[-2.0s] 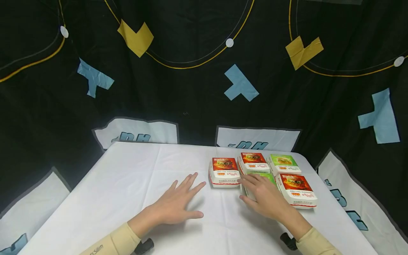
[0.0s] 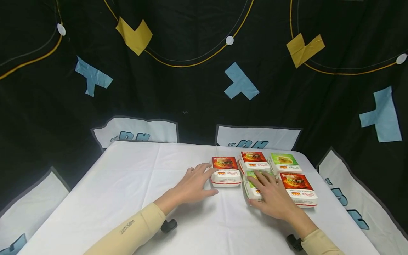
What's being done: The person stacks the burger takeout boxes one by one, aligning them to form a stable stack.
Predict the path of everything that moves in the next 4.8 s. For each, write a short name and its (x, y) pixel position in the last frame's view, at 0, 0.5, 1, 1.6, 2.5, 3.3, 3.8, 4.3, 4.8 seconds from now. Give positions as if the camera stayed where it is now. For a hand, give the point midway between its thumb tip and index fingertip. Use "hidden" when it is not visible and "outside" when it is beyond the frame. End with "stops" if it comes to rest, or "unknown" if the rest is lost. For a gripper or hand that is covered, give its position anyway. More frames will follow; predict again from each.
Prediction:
red-topped burger box: (225, 171) (225, 171) (225, 171) (225, 171) (224, 171) (218, 174) (214, 174) (209, 175) (205, 176)
left hand: (213, 179) (217, 169) (221, 169) (222, 170) (219, 171) (214, 173) (209, 174) (204, 175) (201, 176)

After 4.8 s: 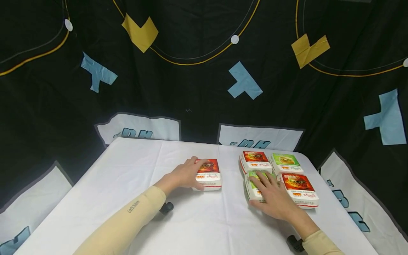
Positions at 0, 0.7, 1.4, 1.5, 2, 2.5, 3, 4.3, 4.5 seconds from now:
red-topped burger box: (207, 174) (202, 174) (199, 175) stops
green-topped burger box: (262, 188) (262, 188) (262, 189) (261, 189) (258, 191) (254, 191) (249, 192) (244, 190) (243, 189)
left hand: (202, 174) (197, 174) (194, 175) stops

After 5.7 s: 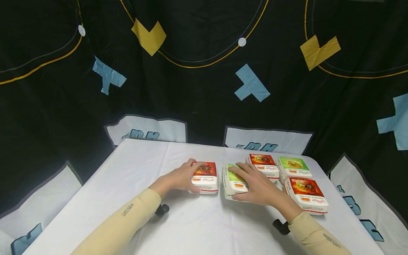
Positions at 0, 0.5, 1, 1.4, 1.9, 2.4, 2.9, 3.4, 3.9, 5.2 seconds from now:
green-topped burger box: (238, 181) (233, 178) (229, 174) (227, 173) (225, 172) (225, 172) (224, 172) (223, 171) (219, 171) (212, 170)
right hand: (224, 181) (219, 179) (216, 176) (214, 174) (211, 173) (211, 173) (212, 174) (210, 173) (207, 172) (204, 173)

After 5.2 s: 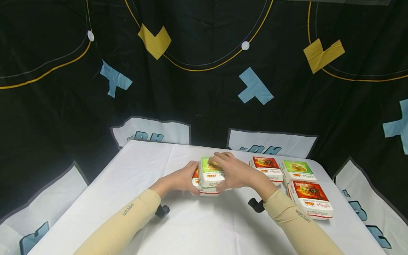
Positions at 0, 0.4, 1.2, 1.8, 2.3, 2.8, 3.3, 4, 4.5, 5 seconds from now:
green-topped burger box: (214, 172) (212, 171) (208, 170) (207, 168) stops
right hand: (207, 175) (205, 174) (201, 172) stops

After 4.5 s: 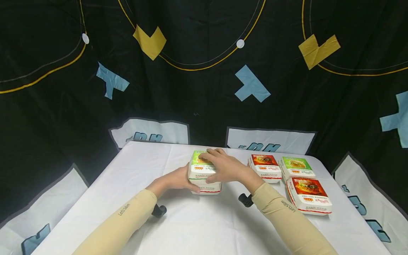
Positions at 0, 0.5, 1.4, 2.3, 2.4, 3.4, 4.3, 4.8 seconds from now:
left hand: (197, 177) (197, 175) (192, 166) (199, 165) stops
right hand: (198, 168) (198, 169) (198, 169) (198, 169) (198, 169) (212, 172) (239, 178) (252, 182)

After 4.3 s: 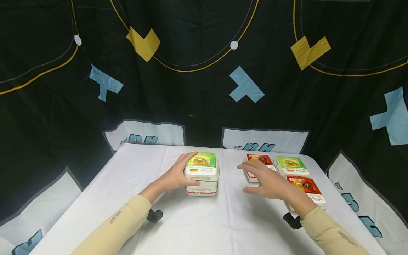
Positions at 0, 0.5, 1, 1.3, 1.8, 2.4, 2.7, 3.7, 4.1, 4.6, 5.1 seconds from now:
right hand: (235, 178) (247, 181) (259, 185) (264, 187) (270, 187) (277, 189) (279, 190) (284, 196) stops

